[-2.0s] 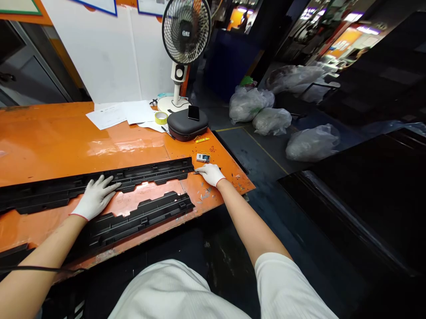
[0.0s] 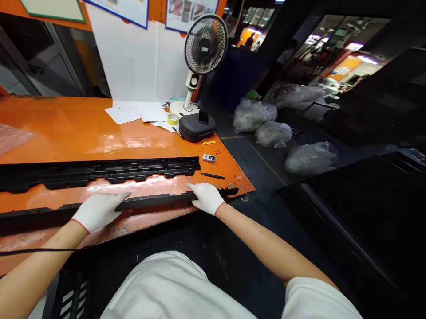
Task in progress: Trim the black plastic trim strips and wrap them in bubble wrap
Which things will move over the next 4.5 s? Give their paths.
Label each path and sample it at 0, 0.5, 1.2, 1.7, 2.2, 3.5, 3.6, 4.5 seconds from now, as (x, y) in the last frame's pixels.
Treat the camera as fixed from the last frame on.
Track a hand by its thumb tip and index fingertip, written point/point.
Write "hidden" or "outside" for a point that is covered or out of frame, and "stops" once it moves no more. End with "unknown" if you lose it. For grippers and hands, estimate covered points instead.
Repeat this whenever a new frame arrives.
long black plastic trim strip: (83, 172) (83, 172) (82, 171) (77, 191) (96, 195) (163, 179) (115, 176) (91, 166)
long black plastic trim strip: (100, 208) (96, 189) (84, 212) (82, 223) (82, 223) (82, 223) (82, 223) (100, 205)
left hand: (117, 204)/(128, 192) (120, 193)/(125, 187) (130, 218)/(135, 205) (125, 187)/(132, 179) (131, 190)/(141, 184) (30, 175)/(11, 166) (76, 171)/(69, 158) (133, 214)/(136, 194)
right hand: (195, 198)/(188, 188) (248, 183)/(249, 177) (168, 167)/(167, 157) (178, 180)/(173, 175) (169, 188)/(165, 179) unknown

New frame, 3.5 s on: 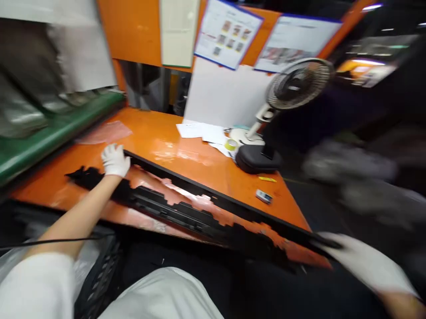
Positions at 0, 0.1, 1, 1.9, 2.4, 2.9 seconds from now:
long black plastic trim strip: (210, 195) (187, 179) (175, 166) stops
long black plastic trim strip: (176, 215) (176, 215) (169, 196) (165, 189) (176, 190) hidden
small silver and black stamp: (264, 196) (264, 196) (259, 186) (221, 193) (247, 216) (247, 218)
left hand: (129, 156)/(123, 147) (154, 163)/(152, 152) (175, 214)/(182, 198) (177, 209)/(183, 199) (179, 206)/(182, 197) unknown

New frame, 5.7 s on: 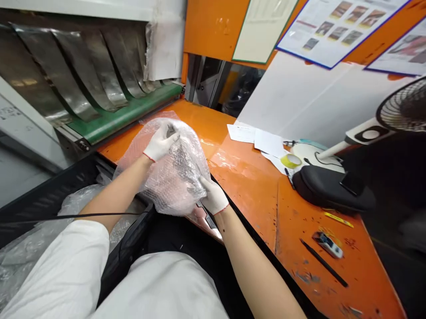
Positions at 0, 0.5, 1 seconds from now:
long black plastic trim strip: (223, 197) (232, 208) (242, 204)
long black plastic trim strip: (210, 215) (218, 215) (228, 214)
long bubble wrap sleeve: (166, 168) (178, 171) (181, 167)
left hand: (183, 135)/(179, 128) (199, 198)/(195, 198) (217, 206)/(213, 188)
right hand: (198, 174)/(190, 174) (223, 166)/(212, 170) (235, 197)/(216, 174)

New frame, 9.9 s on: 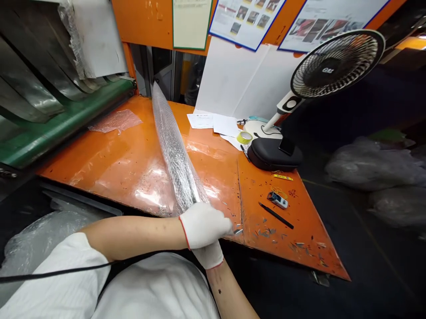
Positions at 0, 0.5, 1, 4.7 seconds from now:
long bubble wrap sleeve: (177, 164) (178, 168) (178, 173) hidden
left hand: (221, 225)/(215, 227) (235, 249)/(224, 245) (171, 171)/(168, 181) (156, 214)/(160, 213)

